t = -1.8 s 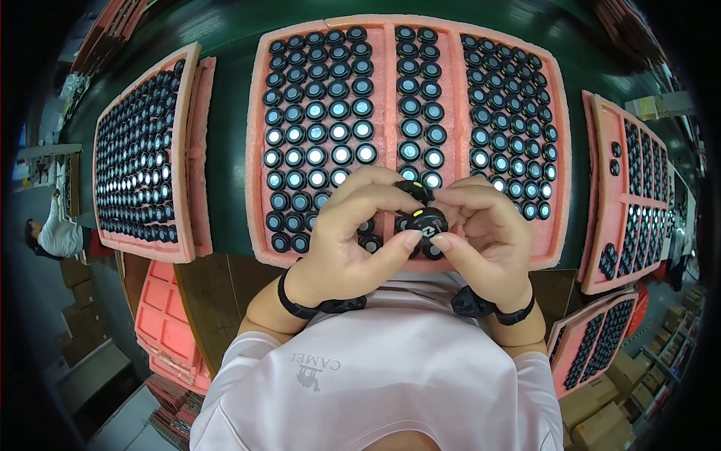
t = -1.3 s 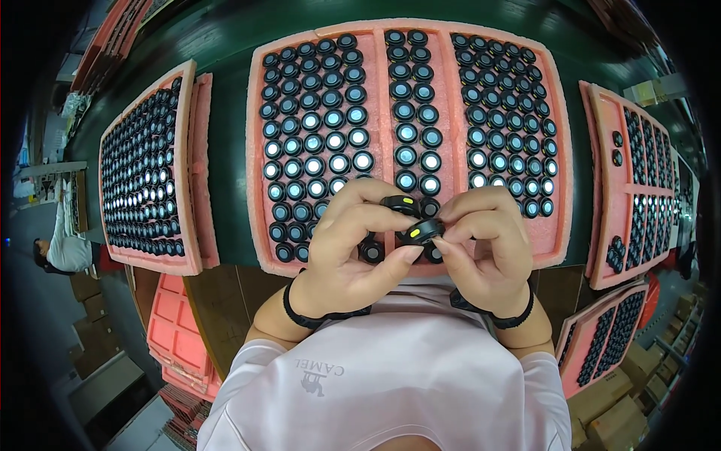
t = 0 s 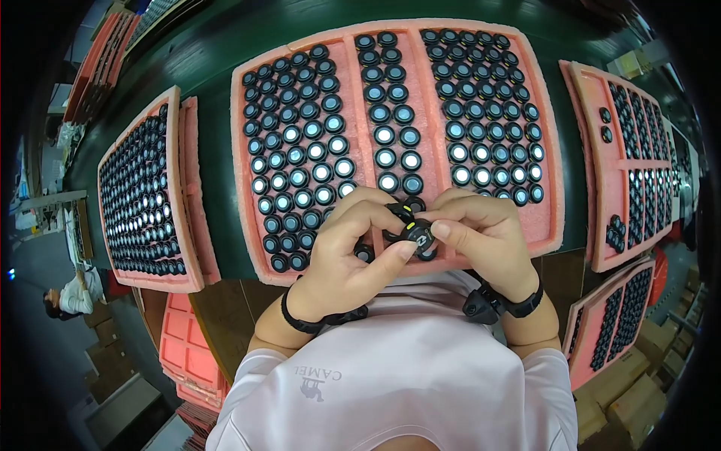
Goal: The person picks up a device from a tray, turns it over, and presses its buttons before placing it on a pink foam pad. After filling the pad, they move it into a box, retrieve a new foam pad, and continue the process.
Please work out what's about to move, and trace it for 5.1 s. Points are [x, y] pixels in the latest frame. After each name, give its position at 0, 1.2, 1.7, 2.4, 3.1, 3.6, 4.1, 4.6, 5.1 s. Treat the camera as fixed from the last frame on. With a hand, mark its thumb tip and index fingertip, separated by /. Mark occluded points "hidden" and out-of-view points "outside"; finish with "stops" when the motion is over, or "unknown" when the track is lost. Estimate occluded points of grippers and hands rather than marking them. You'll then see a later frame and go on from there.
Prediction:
round black device: [400, 213] [506, 253] [524, 219] stops
round black device: [418, 235] hidden [543, 221] [538, 211] stops
round black device: [605, 115] [605, 115] [605, 115] [605, 115] [604, 113] [553, 141] [398, 223] [406, 228] [411, 229]
round black device: [606, 134] [606, 134] [606, 134] [606, 134] [614, 119] [562, 151] [402, 239] [408, 244] [409, 241]
left hand: [409, 250]/[399, 227] [482, 279]/[511, 264] [500, 264]/[521, 242] [493, 299]/[522, 258] [366, 266]/[371, 230] [392, 259]/[395, 219] [401, 248]/[397, 204] [407, 247]/[413, 210] [404, 243]/[412, 211]
right hand: [431, 231]/[421, 221] [514, 259]/[521, 239] [539, 239]/[546, 223] [576, 194]/[581, 179] [605, 119]/[611, 106] [488, 207]/[469, 183] [416, 221]/[402, 192] [431, 228]/[387, 227] [419, 258]/[401, 218]

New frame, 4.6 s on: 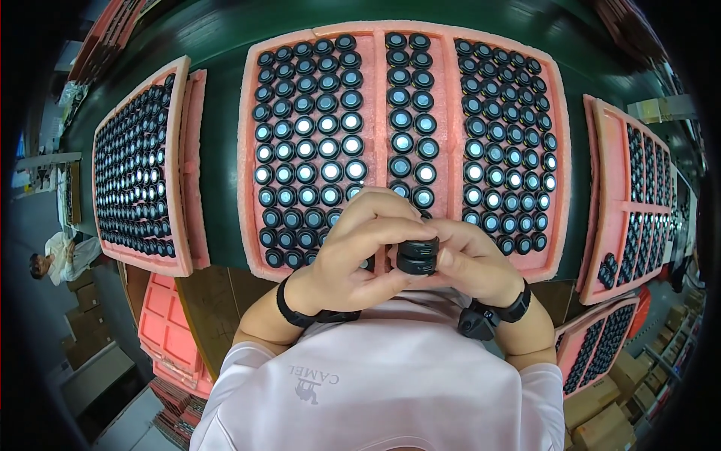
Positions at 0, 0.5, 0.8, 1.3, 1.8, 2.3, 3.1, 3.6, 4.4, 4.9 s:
round black device: [418, 249] [423, 250] [417, 246] [407, 240] [407, 238] [404, 241] [404, 236] [406, 238] [471, 264] [477, 264]
round black device: [417, 265] [418, 261] [425, 250] [449, 232] [445, 234] [447, 239] [443, 236] [445, 238] [515, 267] [494, 267]
left hand: [414, 265]/[427, 231] [410, 259]/[425, 231] [413, 274]/[431, 221] [401, 259]/[411, 211] [405, 258]/[411, 206] [401, 251]/[410, 224] [405, 259]/[408, 228] [403, 255]/[413, 234] [461, 271]/[476, 257] [462, 267]/[474, 257]
right hand: [443, 253]/[395, 241] [425, 279]/[412, 236] [419, 268]/[420, 217] [445, 253]/[448, 206] [441, 256]/[447, 206] [442, 247]/[447, 227] [434, 256]/[441, 221] [440, 259]/[442, 225] [510, 274]/[519, 257] [492, 270]/[500, 258]

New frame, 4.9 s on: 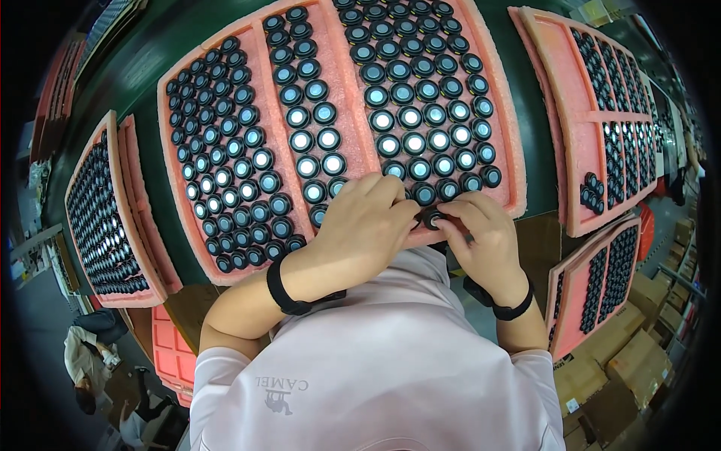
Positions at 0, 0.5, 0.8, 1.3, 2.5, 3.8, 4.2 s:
round black device: hidden hidden hidden hidden [333, 226] [323, 222] [356, 234]
left hand: [404, 227]/[414, 213] [402, 231]/[412, 213] [406, 229]/[414, 213] [355, 208]/[356, 190] [352, 242]/[341, 197] [356, 233]/[356, 185] [367, 248]/[361, 189]
right hand: [444, 223]/[448, 207] [443, 227]/[451, 208] [439, 224]/[447, 217] [576, 174]/[582, 170] [364, 229]/[358, 202] [371, 221]/[352, 198] [394, 226]/[382, 208]

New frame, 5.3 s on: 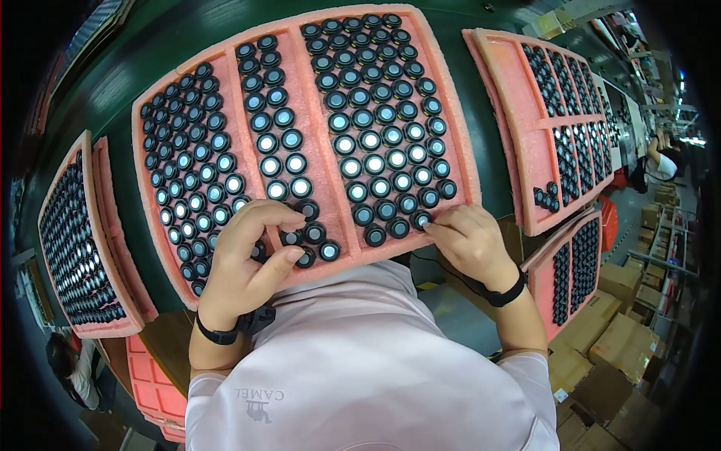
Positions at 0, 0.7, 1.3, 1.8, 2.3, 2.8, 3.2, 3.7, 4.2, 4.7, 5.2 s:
round black device: hidden [542, 196] [413, 209] [323, 235] [324, 235] [325, 236] [332, 236] [442, 218] stops
left hand: [299, 251]/[294, 218] [291, 250]/[287, 219] [316, 263]/[308, 228] [324, 258]/[316, 213] [320, 255]/[318, 212] [319, 248]/[318, 213] [327, 250]/[328, 210] [287, 240]/[288, 207] [288, 256]/[288, 223] [274, 268]/[273, 240] [222, 238]/[224, 219]
right hand: [438, 234]/[433, 225] [545, 198]/[548, 185] [415, 216]/[418, 194] [341, 235]/[320, 223] [348, 230]/[343, 206] [327, 240]/[314, 222] [351, 235]/[335, 221] [460, 225]/[452, 217] [460, 226]/[449, 217] [464, 104]/[457, 90] outside

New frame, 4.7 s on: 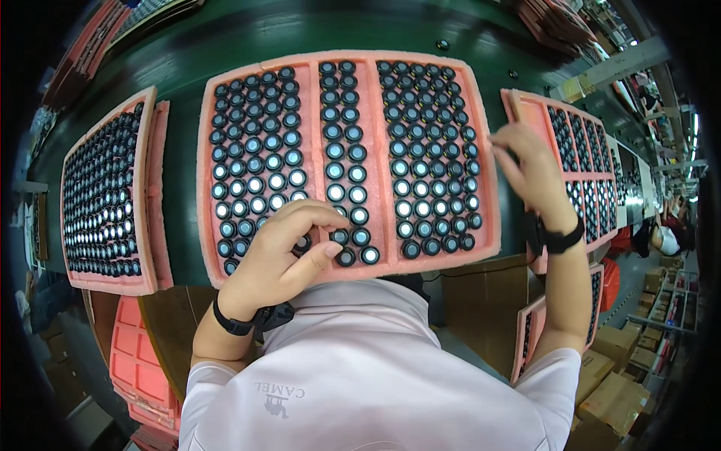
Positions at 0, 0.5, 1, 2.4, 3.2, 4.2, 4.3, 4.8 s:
round black device: [443, 46] [434, 42] [449, 105] [363, 214] [441, 226] [482, 243] stops
round black device: hidden hidden [502, 52] [502, 52] [502, 52] [502, 52] [502, 52] [468, 47]
left hand: [338, 247]/[337, 226] [291, 213]/[295, 198] [302, 209]/[307, 200] [359, 241]/[360, 199] [357, 241]/[357, 206] [286, 215]/[288, 202] [271, 211]/[272, 200] [250, 205]/[252, 198]
right hand: [501, 151]/[497, 139] [438, 46]/[427, 38] [449, 124]/[446, 114] [369, 230]/[365, 206] [446, 237]/[447, 219] [511, 216]/[506, 206] [517, 150]/[513, 139] [468, 66]/[467, 56]

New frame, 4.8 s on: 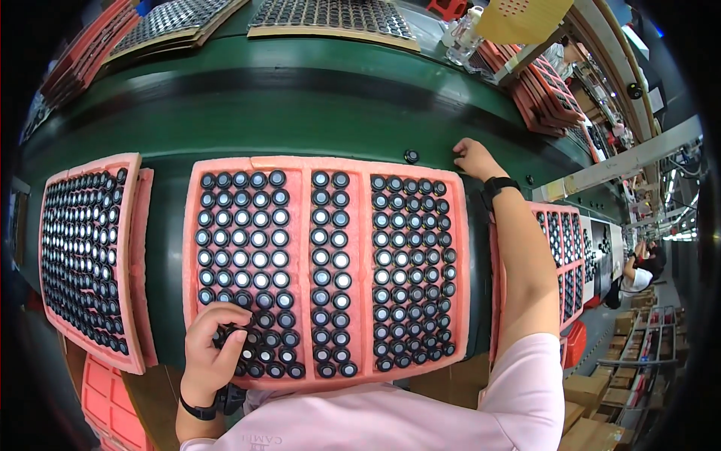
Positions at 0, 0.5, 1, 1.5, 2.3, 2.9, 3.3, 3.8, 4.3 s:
round black device: [411, 156] [393, 155] [385, 152] [389, 137] [524, 190] [507, 229] [507, 229] hidden hidden
round black device: [462, 152] [406, 145] hidden hidden hidden [508, 244] [508, 244] hidden hidden
left hand: [242, 331]/[243, 322] [251, 325]/[253, 318] [262, 333]/[262, 324] unknown
right hand: [457, 161]/[457, 149] [406, 156]/[390, 143] [397, 154]/[372, 147] [395, 149]/[380, 131] [523, 194]/[522, 179] [477, 259]/[475, 245] [481, 246]/[464, 242] [481, 255]/[461, 241] [456, 244]/[436, 233]

